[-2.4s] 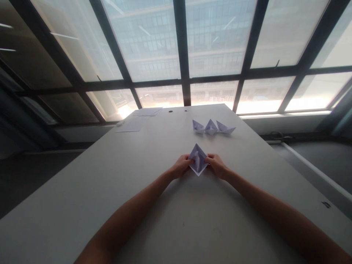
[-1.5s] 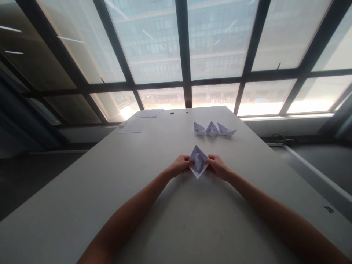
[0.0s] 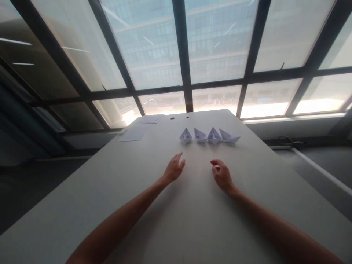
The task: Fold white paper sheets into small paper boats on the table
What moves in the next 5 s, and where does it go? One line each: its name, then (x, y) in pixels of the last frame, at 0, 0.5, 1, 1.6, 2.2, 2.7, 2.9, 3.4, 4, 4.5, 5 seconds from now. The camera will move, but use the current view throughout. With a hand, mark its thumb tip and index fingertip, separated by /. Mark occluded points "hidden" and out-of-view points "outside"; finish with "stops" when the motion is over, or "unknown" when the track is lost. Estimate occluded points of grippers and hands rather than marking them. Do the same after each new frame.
white paper boat sheet: (229, 137) (229, 137) (229, 137) (229, 137) (229, 137) (229, 137) (229, 137) (229, 137) (232, 135) (227, 135) (192, 170)
left hand: (184, 159)/(183, 152) (197, 175)/(194, 163) (196, 175)/(195, 164) (197, 176)/(196, 165) (196, 176)/(199, 168) (194, 169)/(191, 175) (196, 170)/(190, 177) (197, 173)/(190, 179) (197, 174)/(191, 180) (196, 168)/(196, 170) (187, 160)/(189, 168)
right hand: (213, 166)/(210, 163) (202, 172)/(203, 162) (202, 172)/(202, 162) (201, 174)/(200, 164) (211, 164)/(207, 163) (204, 174)/(201, 175) (212, 162)/(210, 163) (241, 146)/(247, 139) (239, 142)/(238, 139) (233, 143)/(233, 144) (195, 183)/(196, 185)

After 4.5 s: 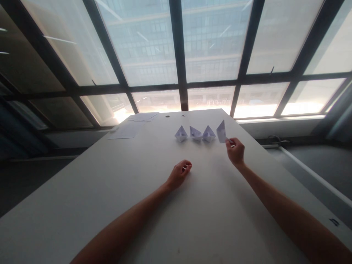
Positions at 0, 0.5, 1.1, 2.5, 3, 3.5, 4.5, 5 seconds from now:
white paper boat sheet: (222, 133) (187, 167) (192, 177) (193, 174) (196, 169) (194, 169) (197, 162) (193, 169)
left hand: (191, 165)/(191, 167) (182, 157)/(184, 165) (191, 167)/(191, 166) (188, 171)/(193, 161) (188, 166)/(184, 153) (190, 168)/(183, 151) (185, 167)/(183, 150) (181, 165)/(170, 150)
right hand: (227, 140)/(227, 141) (190, 179)/(191, 181) (197, 166)/(195, 170) (200, 167)/(199, 168) (208, 159)/(207, 162) (200, 164)/(200, 167) (212, 155)/(212, 156) (209, 159)/(210, 161)

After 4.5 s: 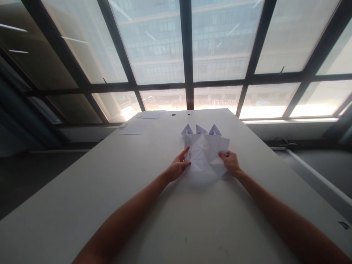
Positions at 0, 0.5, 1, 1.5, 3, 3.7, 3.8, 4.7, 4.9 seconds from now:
white paper boat sheet: (188, 130) (188, 130) (188, 130) (188, 130) (188, 130) (183, 140) (183, 145) (196, 161) (196, 161)
white paper boat sheet: (205, 157) (200, 164) (199, 160) (201, 170) (166, 174) (175, 153) stops
left hand: (192, 163)/(189, 147) (187, 161)/(177, 146) (181, 156)/(180, 155) (184, 160)/(188, 153) (178, 180)/(179, 166) (174, 142)/(171, 136) (183, 143)/(183, 138) (195, 152)/(193, 160) (195, 152)/(194, 160)
right hand: (218, 153)/(218, 155) (215, 156)/(215, 159) (218, 153)/(218, 157) (215, 158)/(216, 162) (193, 141)/(193, 137) (187, 150)/(185, 150) (188, 156)/(187, 156) (197, 152)/(198, 151) (197, 152)/(197, 150)

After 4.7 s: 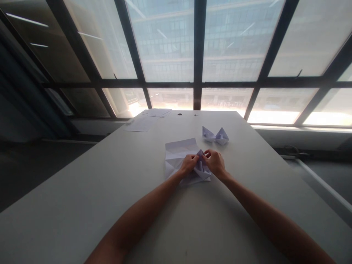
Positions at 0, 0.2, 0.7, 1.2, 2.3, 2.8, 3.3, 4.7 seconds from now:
white paper boat sheet: (201, 165) (201, 165) (206, 167) (208, 162) (214, 152) (212, 155) (212, 154) (182, 169)
left hand: (200, 155)/(198, 163) (201, 155)/(198, 163) (202, 155)/(200, 163) (200, 152)/(196, 160) (207, 164)/(209, 155) (199, 152)/(203, 152) unknown
right hand: (203, 156)/(203, 155) (202, 156)/(202, 154) (215, 150)/(214, 152) (212, 165)/(211, 164) (222, 156)/(224, 164) (224, 156)/(228, 164) (229, 155)/(234, 162) (180, 146)/(181, 148)

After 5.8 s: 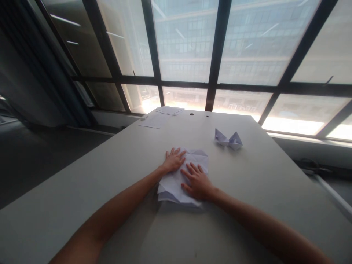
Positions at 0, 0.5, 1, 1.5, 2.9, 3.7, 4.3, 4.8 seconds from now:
white paper boat sheet: (183, 177) (187, 184) (188, 184) (182, 180) (178, 177) stops
white paper boat sheet: (221, 138) (221, 138) (221, 138) (221, 138) (221, 137) (207, 172) (216, 177) (215, 176)
left hand: (185, 158)/(186, 152) (177, 156)/(173, 146) (184, 166)/(185, 154) (194, 160)/(193, 152) (196, 165)/(198, 155) (211, 160)/(211, 161) (213, 166)/(214, 166) (211, 164)/(210, 164)
right hand: (183, 184)/(182, 170) (204, 164)/(207, 156) (199, 175)/(195, 166) (179, 184)/(183, 168) (226, 142)/(223, 142) (215, 167)/(215, 160) (219, 166)/(215, 171) (217, 167)/(214, 172)

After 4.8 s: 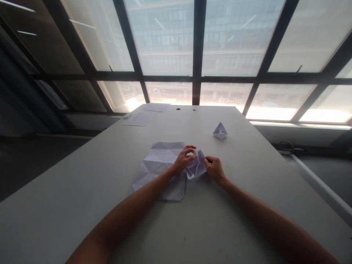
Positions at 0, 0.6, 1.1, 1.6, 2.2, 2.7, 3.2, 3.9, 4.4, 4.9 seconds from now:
white paper boat sheet: (196, 166) (202, 162) (197, 163) (197, 160) (205, 153) (207, 152) (169, 150) (161, 171) stops
left hand: (197, 156)/(196, 156) (193, 152)/(193, 148) (191, 154)/(191, 153) unknown
right hand: (203, 158)/(200, 163) (211, 151)/(208, 157) (209, 153)/(212, 152) (202, 162)/(201, 164) (223, 149)/(223, 148) (229, 142)/(228, 144) (193, 138)/(194, 136) (177, 145)/(177, 142) (176, 147)/(177, 143) (179, 185)/(183, 165)

